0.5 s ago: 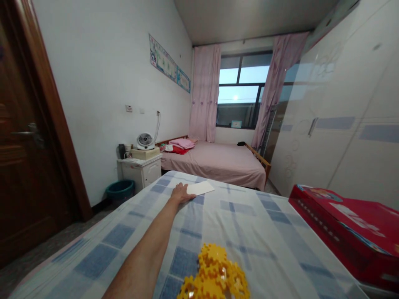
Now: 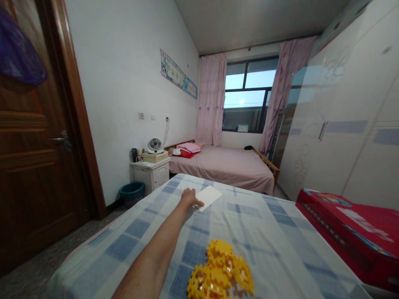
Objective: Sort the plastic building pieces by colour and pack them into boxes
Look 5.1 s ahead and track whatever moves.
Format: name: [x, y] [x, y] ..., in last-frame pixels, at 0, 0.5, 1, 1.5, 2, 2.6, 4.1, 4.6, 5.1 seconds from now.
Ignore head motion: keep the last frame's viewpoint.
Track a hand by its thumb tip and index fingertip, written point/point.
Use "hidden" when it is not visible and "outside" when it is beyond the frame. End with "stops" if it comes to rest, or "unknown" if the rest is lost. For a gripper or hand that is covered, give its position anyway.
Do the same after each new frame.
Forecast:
flat white printed box lid: [208, 198] [201, 206] stops
large bunch of yellow building pieces: [215, 278] [215, 278] outside [243, 295] [235, 280] [242, 279] [355, 271] outside outside
left hand: [202, 205]/[195, 195] [203, 215]/[201, 205] [229, 249]/[232, 242] [238, 251]/[243, 243] [235, 249]/[238, 248] [237, 238]/[239, 238] [241, 242]/[242, 248] stops

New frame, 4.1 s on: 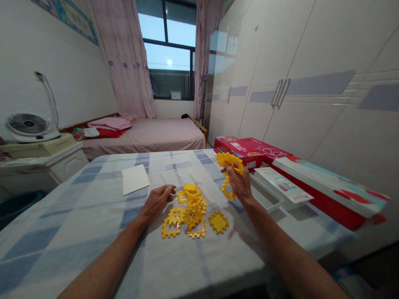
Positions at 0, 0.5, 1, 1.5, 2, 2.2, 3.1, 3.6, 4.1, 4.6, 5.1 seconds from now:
large bunch of yellow building pieces: [229, 169] [256, 170] [258, 192] [252, 190] [255, 193] [255, 193] [255, 193] hidden hidden hidden hidden
solid yellow square building piece: [218, 222] [218, 222] [218, 222] [218, 222] [214, 220] [220, 218] [202, 213] [219, 208] [239, 201] stops
bunch of yellow building pieces: [195, 211] [195, 211] [195, 211] [195, 211] [195, 211] [195, 211] [194, 208] [253, 182] [255, 189] stops
right hand: [228, 164]/[224, 168] [254, 163]/[253, 167] [263, 189]/[256, 180] [264, 195]/[253, 191] [211, 231]/[206, 211] [216, 228]/[216, 215] [197, 204]/[195, 199] [252, 177]/[251, 172] [263, 185]/[258, 182] [254, 185]/[250, 185] [257, 191]/[253, 190]

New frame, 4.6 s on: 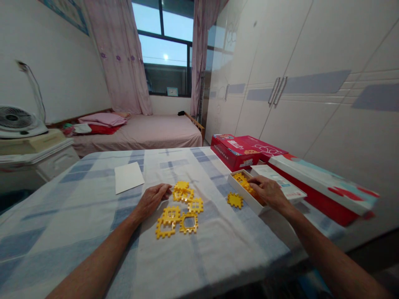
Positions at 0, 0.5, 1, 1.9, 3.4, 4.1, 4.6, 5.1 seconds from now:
small bunch of yellow building pieces: [183, 191] [183, 191] [183, 191] [183, 191] [179, 191] [225, 166] [247, 182] [244, 180]
right hand: [251, 183]/[246, 183] [253, 189]/[249, 188] [231, 202]/[229, 205] [274, 187]/[278, 177] [178, 201]/[176, 190] [227, 164]/[227, 160] [255, 172]/[252, 172] [249, 178]/[244, 174]

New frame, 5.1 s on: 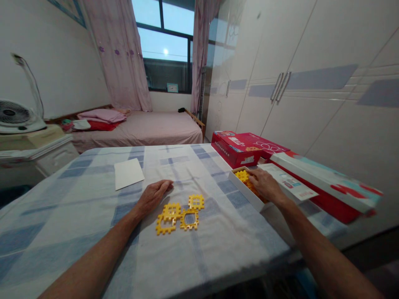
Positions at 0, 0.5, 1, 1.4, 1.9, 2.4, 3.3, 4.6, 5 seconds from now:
pair of yellow window building pieces: [168, 218] [168, 218] [168, 218] [168, 218] [168, 218] [168, 218] [168, 218] [169, 200] [216, 173]
right hand: [251, 175]/[246, 172] [256, 177]/[250, 177] [245, 176]/[238, 174] [250, 177]/[243, 175] [222, 190]/[218, 179] [187, 226]/[184, 199] [263, 182]/[258, 175] [172, 203]/[171, 200] [219, 168]/[214, 162]

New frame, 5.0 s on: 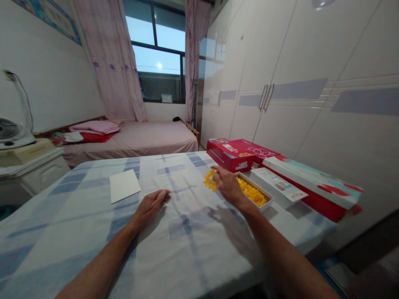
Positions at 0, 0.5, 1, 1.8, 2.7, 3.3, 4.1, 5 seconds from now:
flat white printed box lid: [124, 185] [124, 185] [124, 185] [127, 183] [193, 186] [246, 182] [250, 188] [256, 188]
left hand: [167, 190]/[171, 194] [167, 191]/[171, 194] [159, 188]/[161, 185] [138, 193]/[133, 194] [166, 179]/[167, 190] [188, 187]/[192, 194] [191, 195]/[196, 203] [193, 197]/[197, 205]
right hand: [214, 174]/[209, 169] [249, 172]/[244, 173] [220, 191]/[214, 190] [212, 203]/[208, 206] [205, 222]/[210, 182] [249, 190]/[255, 181] [241, 187]/[245, 172] [238, 185]/[246, 175]

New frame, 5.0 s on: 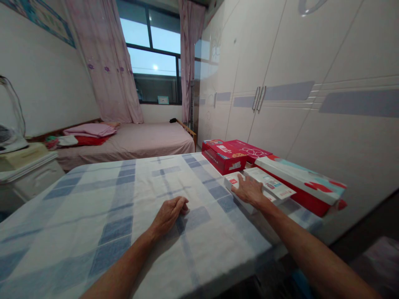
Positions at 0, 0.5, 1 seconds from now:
right hand: [231, 185]/[239, 175] [233, 184]/[244, 180] [200, 200]/[201, 188]

